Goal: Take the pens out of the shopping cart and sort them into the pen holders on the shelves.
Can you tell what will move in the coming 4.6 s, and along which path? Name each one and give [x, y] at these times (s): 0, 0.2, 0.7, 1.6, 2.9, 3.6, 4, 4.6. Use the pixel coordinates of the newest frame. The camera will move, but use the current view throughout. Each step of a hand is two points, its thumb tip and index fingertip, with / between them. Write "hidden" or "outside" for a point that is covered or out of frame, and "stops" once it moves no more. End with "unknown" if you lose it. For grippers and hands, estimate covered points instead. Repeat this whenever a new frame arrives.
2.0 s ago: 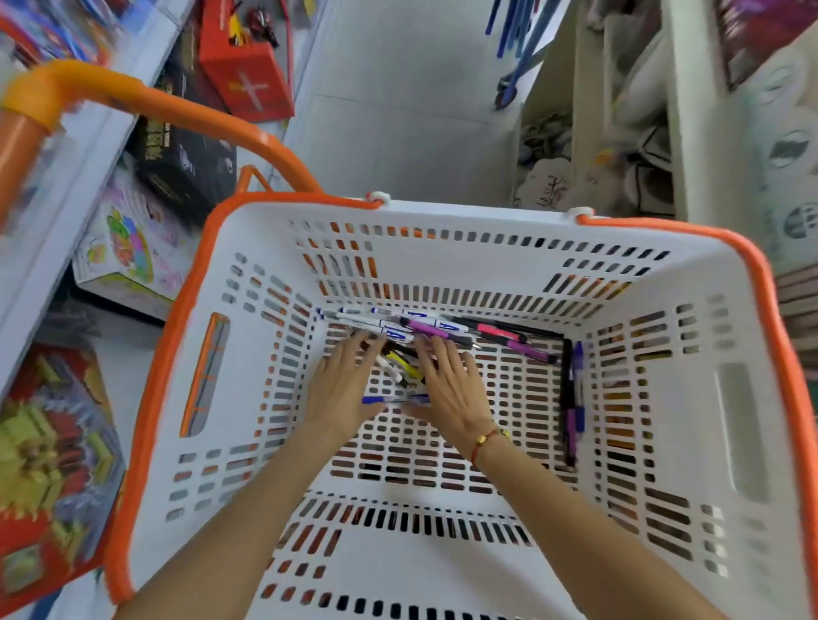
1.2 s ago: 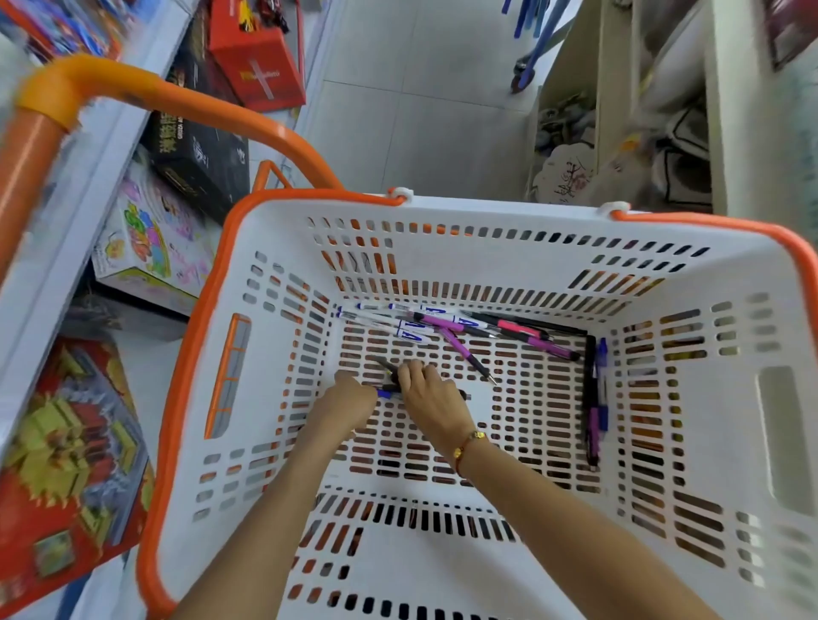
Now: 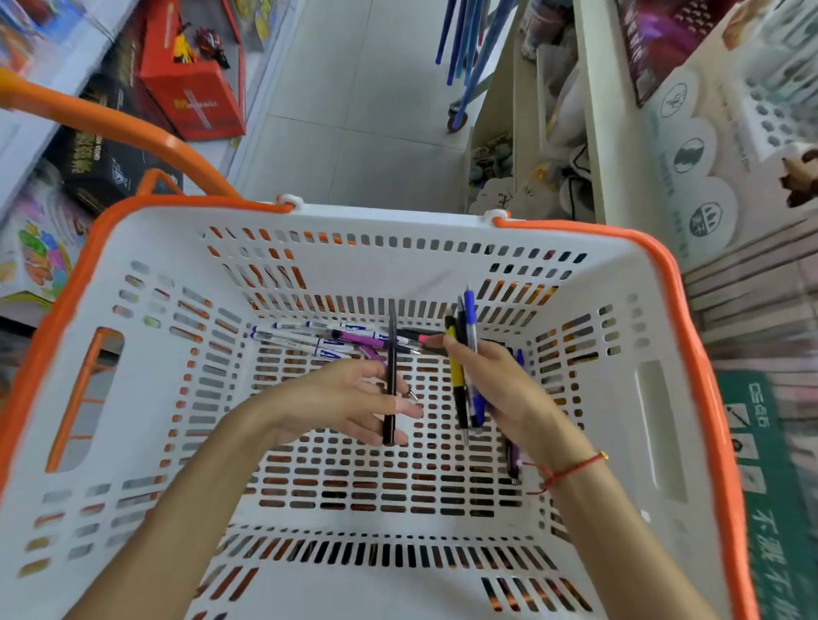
blue translucent pen: [473, 355] [482, 343] [461, 354] [440, 365] [513, 448] outside outside hidden
yellow and black pen: [456, 371] [444, 359] [399, 325] [359, 383] [469, 428] outside outside outside
slim black pen: [391, 373] [369, 381] [331, 331] [349, 360] [508, 449] outside outside hidden
white pen with black grip: [465, 358] [472, 361] [446, 365] [420, 366] [498, 433] outside outside outside
left hand: [415, 400]/[420, 386] [413, 420]/[401, 401] [378, 317]/[392, 329] [375, 344]/[393, 358] [562, 425]/[548, 446] outside outside outside
right hand: [441, 336]/[420, 343] [449, 323]/[421, 336] [415, 332]/[404, 349] [423, 346]/[399, 347] [524, 409]/[500, 348] [747, 457]/outside outside unknown

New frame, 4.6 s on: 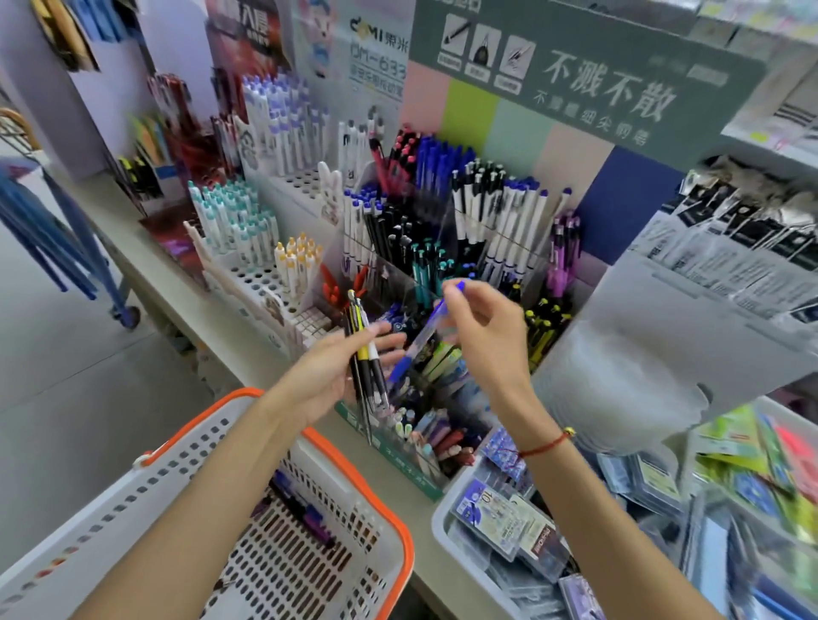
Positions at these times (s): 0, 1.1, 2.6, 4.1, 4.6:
blue translucent pen: [422, 336] [445, 209] hidden hidden hidden
yellow and black pen: [362, 345] [386, 288] [402, 288] [539, 332] hidden
slim black pen: [357, 371] [379, 313] [394, 316] [463, 316] [429, 310]
white pen with black grip: [372, 352] [397, 293] [506, 192] hidden hidden
left hand: [381, 325]/[397, 325] [401, 267]/[420, 261] [416, 265]/[435, 263] [448, 282]/[461, 268] [435, 272]/[440, 254]
right hand: [451, 287]/[440, 287] [444, 173]/[454, 166] [508, 149]/[514, 148] [533, 302]/[550, 296] [421, 254]/[428, 242]

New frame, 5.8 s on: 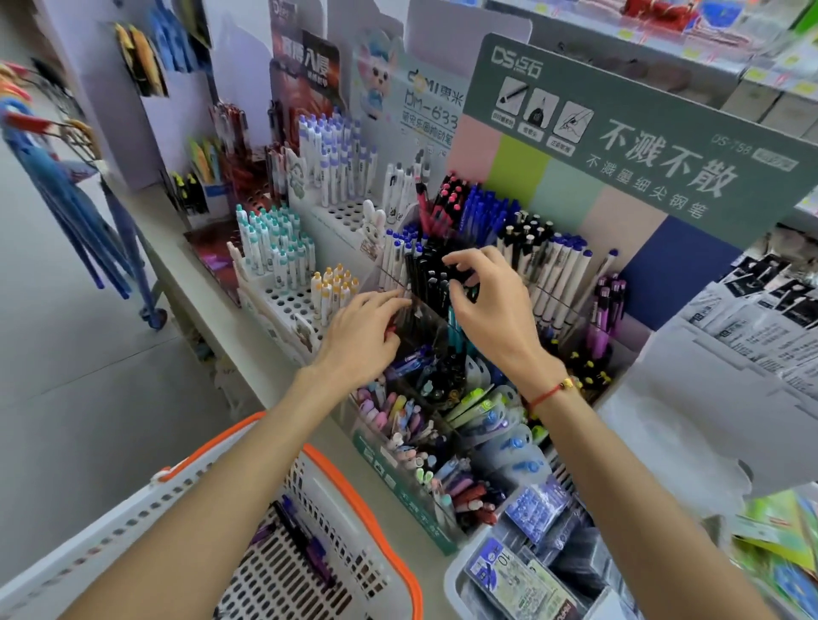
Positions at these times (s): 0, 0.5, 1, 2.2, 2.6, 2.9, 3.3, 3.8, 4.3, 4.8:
purple pen with black grip: hidden hidden [137, 619] [204, 616] [223, 590] [213, 597] [214, 615] outside [221, 600] [217, 565]
white pen with blue trim: hidden hidden hidden [191, 614] [222, 594] [211, 596] [205, 615] outside [204, 596] [205, 565]
left hand: [391, 327]/[410, 290] [181, 528]/[200, 504] outside outside outside outside outside outside outside outside
right hand: [454, 277]/[446, 257] [274, 507]/[261, 510] outside/[174, 566] outside [213, 615]/outside [198, 619]/outside outside outside outside [228, 579]/[221, 576]

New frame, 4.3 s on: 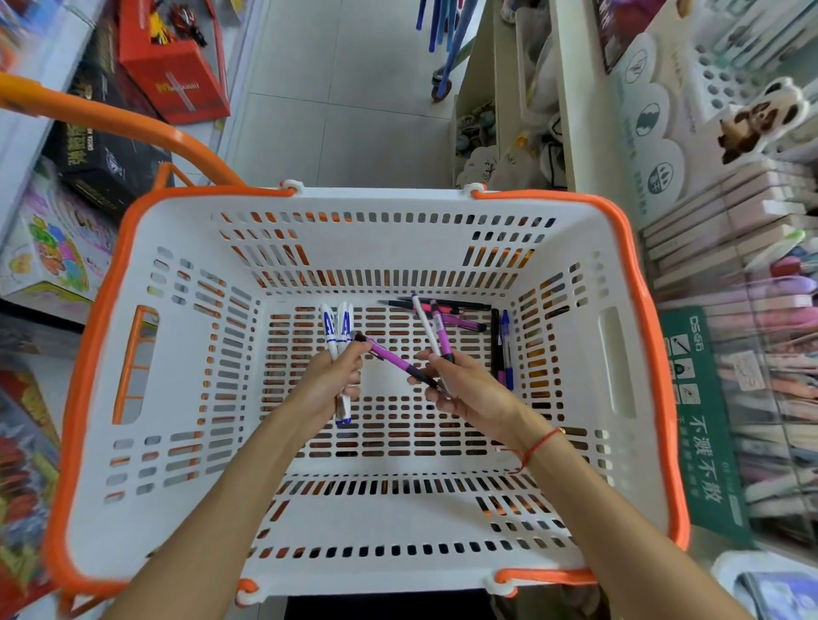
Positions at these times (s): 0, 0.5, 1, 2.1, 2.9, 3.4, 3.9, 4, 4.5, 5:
purple pen with black grip: [396, 360] [418, 376] [400, 411] [357, 359] [370, 372] [377, 397] [360, 369] [357, 365] [377, 385] [383, 386]
purple pen with black grip: [445, 348] [454, 317] [433, 339] [435, 334] [449, 335] [413, 321] [442, 322] [442, 337] [407, 375] [402, 378]
white pen with blue trim: [428, 332] [439, 309] [413, 322] [404, 334] [437, 370] [389, 388] [369, 354] [365, 355] [391, 381] [393, 376]
white pen with blue trim: [348, 358] [365, 378] [387, 404] [346, 356] [360, 368] [371, 386] [351, 362] [350, 362] [368, 382] [375, 380]
white pen with blue trim: [335, 362] [355, 382] [375, 401] [333, 362] [345, 371] [353, 387] [336, 367] [336, 366] [352, 384] [355, 381]
white pen with blue trim: [341, 364] [358, 386] [377, 409] [338, 363] [352, 371] [363, 389] [343, 366] [342, 365] [360, 385] [364, 384]
left hand: [371, 342]/[373, 347] [392, 363]/[402, 381] [414, 393]/[425, 408] [365, 334]/[383, 330] [384, 357]/[403, 351] [397, 382]/[421, 392] [374, 356]/[391, 348] [371, 354]/[385, 343] [397, 379]/[411, 374] [403, 377]/[413, 369]
right hand: [424, 354]/[412, 357] [452, 336]/[442, 329] [426, 354]/[420, 363] [438, 348]/[429, 354] [458, 343]/[442, 350] [415, 330]/[418, 338] [456, 332]/[435, 333] [459, 341]/[454, 350] [408, 348]/[407, 342] [398, 347]/[403, 344]

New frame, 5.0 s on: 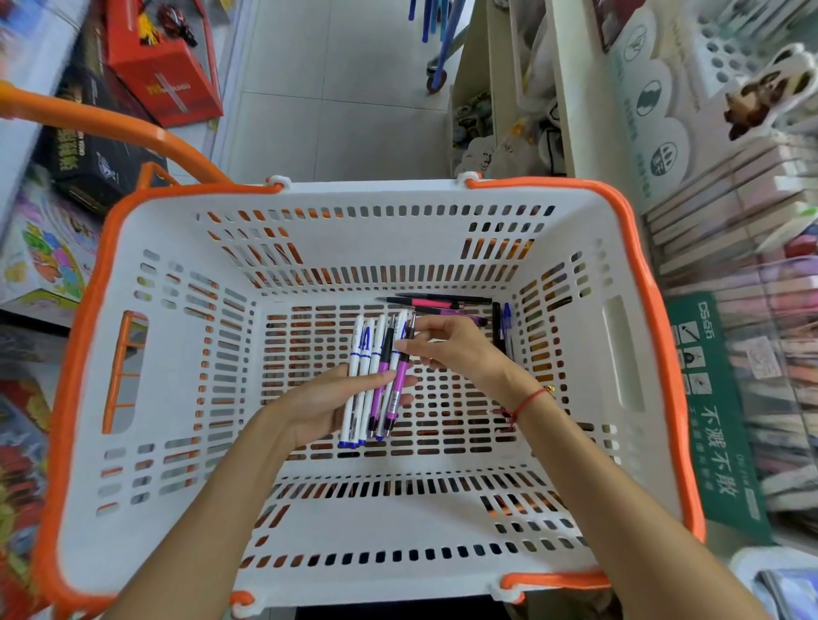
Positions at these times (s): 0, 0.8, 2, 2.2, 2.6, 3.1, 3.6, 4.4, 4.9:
purple pen with black grip: [381, 385] [387, 425] [436, 345] [454, 335] [533, 327] [805, 325] outside outside outside
purple pen with black grip: [400, 376] [406, 426] [451, 344] [465, 334] [546, 327] outside outside hidden hidden
white pen with blue trim: [391, 375] [382, 421] [439, 353] [454, 345] [536, 312] [791, 296] outside outside outside
white pen with blue trim: [372, 378] [371, 418] [422, 352] [441, 342] [526, 305] [787, 276] outside outside outside
white pen with blue trim: [351, 381] [358, 416] [411, 352] [431, 344] [514, 305] [770, 271] outside outside outside
white pen with blue trim: [362, 384] [364, 420] hidden hidden hidden hidden hidden hidden hidden
left hand: [401, 375]/[412, 366] [414, 416]/[428, 423] [451, 324]/[467, 338] [469, 314]/[482, 332] [584, 281]/[582, 313] outside outside outside outside
right hand: [395, 344]/[400, 341] [404, 403]/[367, 351] [416, 402]/[437, 420] [424, 394]/[421, 411] [572, 266]/[571, 324] outside unknown

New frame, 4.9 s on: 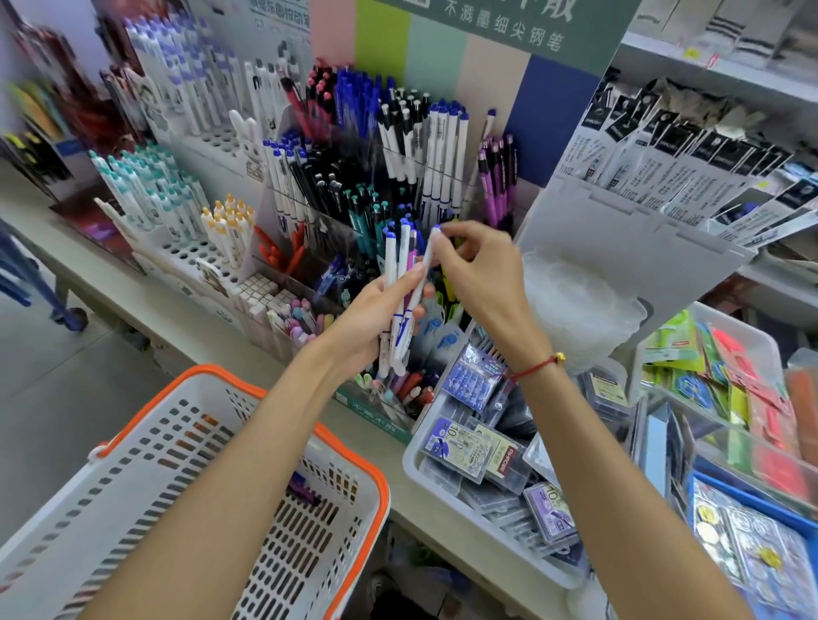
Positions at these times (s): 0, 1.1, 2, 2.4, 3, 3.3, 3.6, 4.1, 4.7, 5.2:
purple pen with black grip: [412, 275] [542, 167] hidden hidden hidden hidden hidden hidden hidden hidden
white pen with blue trim: [417, 294] [397, 297] [409, 287] [516, 142] [454, 177] hidden hidden hidden hidden hidden
white pen with blue trim: [401, 288] [383, 293] [395, 291] [369, 282] [379, 265] [380, 256] [393, 246] [511, 147] [467, 160] hidden
white pen with blue trim: [387, 302] [370, 303] [379, 299] [355, 291] [366, 272] [368, 263] [379, 258] [371, 250] [373, 252] [386, 249]
white pen with blue trim: hidden [378, 314] [388, 307] [363, 289] [360, 276] [360, 267] [369, 264] [361, 254] [361, 258] [373, 253]
left hand: [427, 265]/[442, 268] [408, 267]/[435, 272] [417, 259]/[436, 253] [381, 246]/[406, 246] [382, 238]/[390, 247] [385, 221]/[410, 218] [397, 212]/[422, 205] [381, 204]/[409, 202] [377, 212]/[392, 212] [403, 203]/[426, 203]
right hand: [437, 231]/[434, 232] [600, 109]/[585, 115] [423, 233]/[420, 245] [547, 137]/[549, 126] [457, 129]/[464, 117] [471, 99]/[476, 105] [444, 118]/[452, 116] [564, 114]/[558, 106] [474, 101]/[480, 108] [407, 166]/[408, 163]

